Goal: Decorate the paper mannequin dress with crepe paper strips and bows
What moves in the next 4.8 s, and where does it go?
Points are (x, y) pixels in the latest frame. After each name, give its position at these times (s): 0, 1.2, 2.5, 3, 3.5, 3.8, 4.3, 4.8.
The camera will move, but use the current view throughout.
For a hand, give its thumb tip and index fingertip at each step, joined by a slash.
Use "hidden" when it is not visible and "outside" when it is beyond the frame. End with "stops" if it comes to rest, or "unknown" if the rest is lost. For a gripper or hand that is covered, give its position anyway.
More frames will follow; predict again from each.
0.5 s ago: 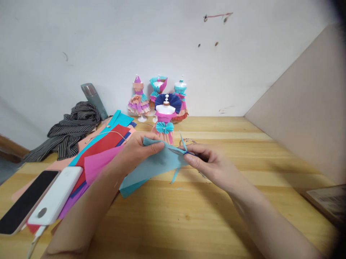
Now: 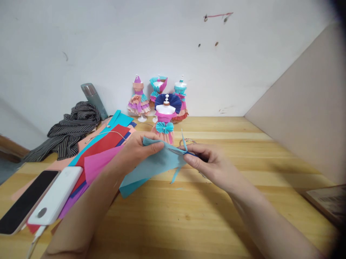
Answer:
left hand: (168, 144)/(166, 149) (168, 144)/(165, 149) (168, 146)/(162, 148) (172, 148)/(167, 153) (172, 150)/(165, 153) (173, 151)/(164, 156) (173, 150)/(165, 156) (168, 145)/(164, 151)
right hand: (182, 155)/(181, 165) (183, 155)/(184, 167) (189, 151)/(206, 166) (185, 155)/(186, 168) (183, 155)/(174, 161) (184, 155)/(175, 162) (184, 154)/(179, 164) (190, 154)/(188, 166)

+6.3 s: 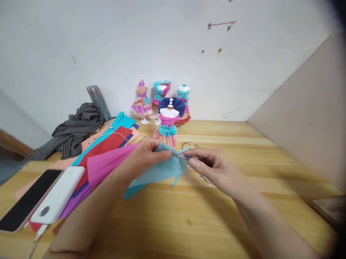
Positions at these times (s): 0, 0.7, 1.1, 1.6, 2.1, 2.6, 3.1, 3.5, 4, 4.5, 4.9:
light blue crepe paper sheet: (161, 168) (161, 169) (161, 169) (160, 167) (161, 168) (162, 170) (162, 172) (161, 176) stops
left hand: (176, 153)/(173, 157) (176, 154)/(175, 157) (177, 154)/(174, 158) (175, 151)/(172, 156) (176, 154)/(175, 156) (178, 156)/(179, 152) (179, 158)/(182, 151) (180, 163)/(186, 150) (181, 165)/(189, 151) (182, 165)/(189, 150) (182, 165)/(189, 153)
right hand: (184, 159)/(179, 162) (184, 158)/(174, 157) (184, 158)/(174, 158) (187, 155)/(177, 153) (184, 158)/(175, 158) (185, 159)/(181, 167) (185, 159)/(179, 166) (182, 161)/(174, 161) (182, 162)/(172, 159) (182, 162)/(173, 160) (181, 162)/(174, 162)

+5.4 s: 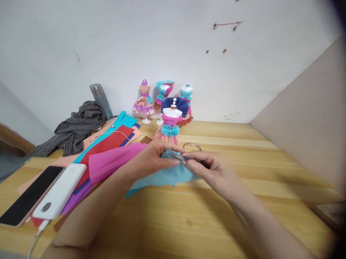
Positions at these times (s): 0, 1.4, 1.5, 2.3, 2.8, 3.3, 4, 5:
light blue crepe paper sheet: (164, 175) (165, 178) (165, 178) (163, 176) (154, 184) (142, 193) hidden (114, 166)
blue-handled thread snips: (186, 158) (187, 162) (186, 162) (191, 163) (199, 160) (175, 190) (226, 166) (212, 132)
long thin blue paper strip: hidden hidden hidden hidden hidden (175, 216) (194, 166) (190, 137)
left hand: (182, 163)/(187, 156) (178, 165)/(184, 169) (178, 165)/(184, 169) (171, 167)/(175, 167) (152, 174)/(158, 172) (138, 176)/(143, 171) unknown
right hand: (183, 162)/(176, 160) (182, 164)/(175, 164) (182, 164)/(175, 164) (179, 168)/(174, 162) (190, 167)/(188, 171) (166, 209)/(162, 211) (216, 177)/(205, 181) (198, 136)/(197, 142)

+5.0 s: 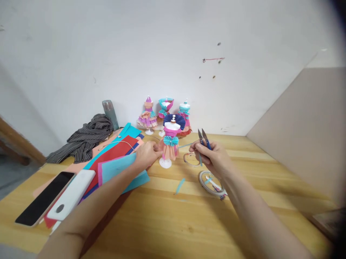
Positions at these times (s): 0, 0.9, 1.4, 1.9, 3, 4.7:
blue-handled thread snips: (205, 142) (190, 106) (179, 112) (179, 112) (180, 109) hidden
thin pink paper strip: hidden hidden hidden hidden (168, 103) (170, 179)
left hand: (161, 152)/(159, 152) (162, 145)/(160, 148) (161, 134)/(156, 137) (160, 123)/(157, 126) (161, 89)/(155, 87) (173, 175)/(168, 173)
right hand: (193, 145)/(194, 150) (181, 111)/(182, 114) (176, 115)/(178, 118) (177, 115)/(177, 118) (174, 113)/(173, 115) unknown

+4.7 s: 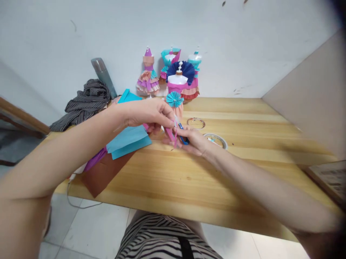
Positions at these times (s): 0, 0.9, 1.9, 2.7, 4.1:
blue-handled thread snips: hidden (182, 137) (172, 189) (185, 180) hidden
white tape roll: (215, 142) (215, 142) (215, 142) (215, 142) (230, 129)
thin pink paper strip: (171, 135) (172, 156) (167, 158) stops
long thin blue paper strip: hidden hidden (168, 158) (175, 167) (175, 167)
left hand: (175, 131)/(169, 130) (159, 168)/(155, 171) (165, 146)/(165, 150) (157, 157)/(164, 159) (192, 144)/(192, 149)

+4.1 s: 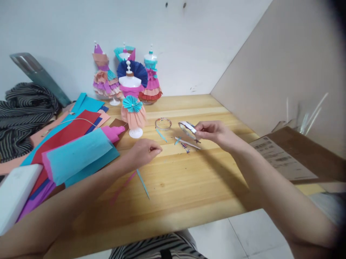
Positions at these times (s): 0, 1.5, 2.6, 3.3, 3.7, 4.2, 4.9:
white tape roll: (189, 130) (182, 136) (183, 126) (198, 109) (193, 110) (193, 112) (207, 105)
left hand: (159, 150)/(160, 156) (175, 121)/(174, 134) (185, 141)/(176, 150) (180, 145)/(179, 149) (184, 146)/(178, 148) (184, 139)/(180, 145) (184, 139)/(178, 147)
right hand: (194, 134)/(197, 136) (184, 141)/(186, 144) (196, 118)/(196, 126) (212, 111)/(209, 116) (204, 111)/(204, 115) (205, 114)/(202, 118) (220, 107)/(217, 113)

